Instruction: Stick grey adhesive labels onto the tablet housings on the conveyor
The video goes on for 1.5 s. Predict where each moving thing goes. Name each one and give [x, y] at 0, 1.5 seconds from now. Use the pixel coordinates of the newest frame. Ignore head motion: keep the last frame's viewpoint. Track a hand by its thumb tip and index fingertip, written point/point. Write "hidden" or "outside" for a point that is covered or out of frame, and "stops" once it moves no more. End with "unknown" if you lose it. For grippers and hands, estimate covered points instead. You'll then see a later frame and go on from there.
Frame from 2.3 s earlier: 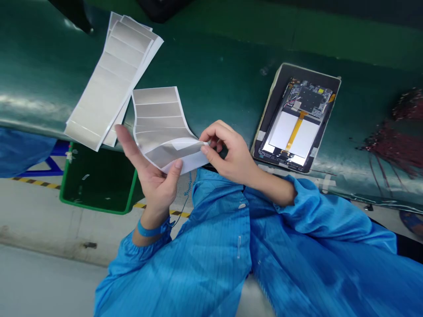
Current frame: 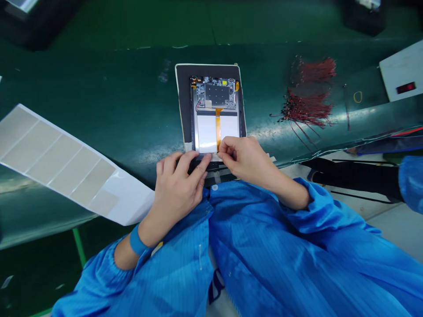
left hand: [201, 172]/[209, 156] [199, 68]/[183, 75]
right hand: [222, 154]/[224, 160] [237, 152]/[232, 153]

